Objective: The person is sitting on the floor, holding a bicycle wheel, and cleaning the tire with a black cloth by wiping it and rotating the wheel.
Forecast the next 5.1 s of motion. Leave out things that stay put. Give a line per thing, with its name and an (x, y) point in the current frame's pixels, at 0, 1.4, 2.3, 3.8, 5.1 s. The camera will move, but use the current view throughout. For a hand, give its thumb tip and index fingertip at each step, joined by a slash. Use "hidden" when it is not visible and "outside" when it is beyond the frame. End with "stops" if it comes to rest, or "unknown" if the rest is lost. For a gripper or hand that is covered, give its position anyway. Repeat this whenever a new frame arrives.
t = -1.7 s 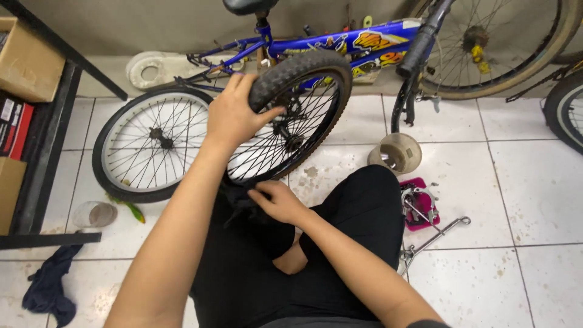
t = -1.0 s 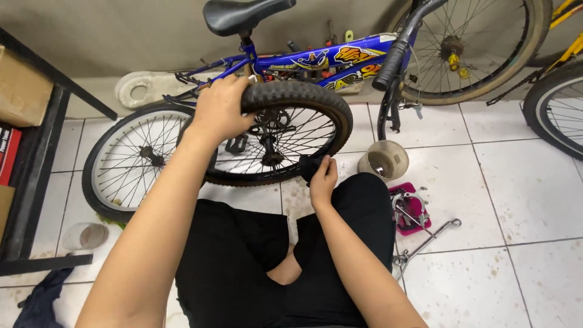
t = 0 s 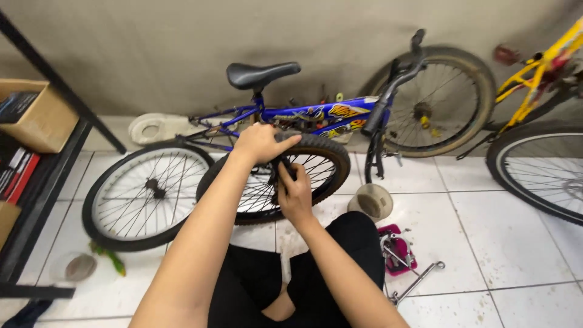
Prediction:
black-rimmed bicycle wheel with knobby tire: (273, 179) (271, 176) (269, 168) (271, 164) (274, 166)
black cleaning cloth: (286, 169) (306, 160) (312, 188) (296, 205) (289, 205)
left hand: (300, 138)/(276, 143) (291, 142)/(264, 146) (282, 130)/(251, 133) (294, 134)/(265, 130) (304, 140)/(273, 135)
right hand: (278, 177)/(277, 164) (304, 173)/(308, 153) (308, 199)/(319, 182) (300, 212)/(298, 199) (296, 220)/(291, 198)

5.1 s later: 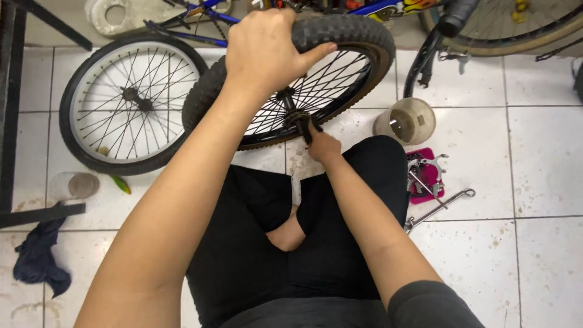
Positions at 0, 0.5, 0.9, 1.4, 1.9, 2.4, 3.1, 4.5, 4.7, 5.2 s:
black cleaning cloth: (307, 128) (312, 129) (306, 126) (298, 130) (303, 131) (300, 132) (297, 140) (292, 137) (294, 136) (276, 149)
left hand: (333, 44)/(285, 35) (318, 42)/(275, 29) (328, 46)/(283, 39) (323, 38)/(282, 18) (323, 36)/(279, 19) (325, 42)/(284, 24) (323, 41)/(283, 21) (325, 44)/(281, 22) (319, 44)/(275, 40) (313, 46)/(273, 39)
right hand: (315, 146)/(309, 120) (316, 142)/(304, 120) (315, 138)/(306, 122) (295, 137)/(295, 125) (304, 145)/(297, 127) (296, 145)/(296, 129) (293, 149)/(288, 135) (281, 149)/(280, 131) (284, 151)/(282, 131) (276, 153)/(274, 140)

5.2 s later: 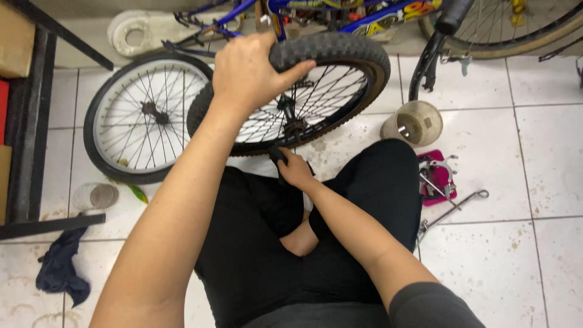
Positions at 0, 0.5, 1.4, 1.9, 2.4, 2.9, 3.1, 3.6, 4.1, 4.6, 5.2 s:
black-rimmed bicycle wheel with knobby tire: (287, 97) (289, 99) (281, 99) (279, 93) (283, 93) (283, 93) (283, 93) (283, 96) (288, 110) (308, 130) (312, 126)
black cleaning cloth: (281, 158) (275, 152) (341, 118) (325, 127) (312, 143) (305, 147) (302, 146) (303, 144) (305, 154) (327, 154) (341, 154)
left hand: (310, 61)/(272, 56) (313, 69)/(270, 64) (291, 51)/(253, 63) (286, 43)/(260, 49) (281, 47)/(253, 56) (286, 40)/(257, 58) (286, 37)/(257, 67) (286, 54)/(263, 45) (292, 87)/(271, 87) (316, 101)/(294, 104) (328, 72)/(292, 49)
right hand: (281, 162)/(279, 149) (282, 161)/(271, 140) (337, 124)/(344, 117) (310, 141)/(307, 134) (292, 163)/(291, 161) (283, 166)/(280, 165) (280, 167)/(278, 162) (286, 164)/(282, 155) (298, 165)/(302, 156) (334, 153)/(333, 137) (340, 131)/(338, 137)

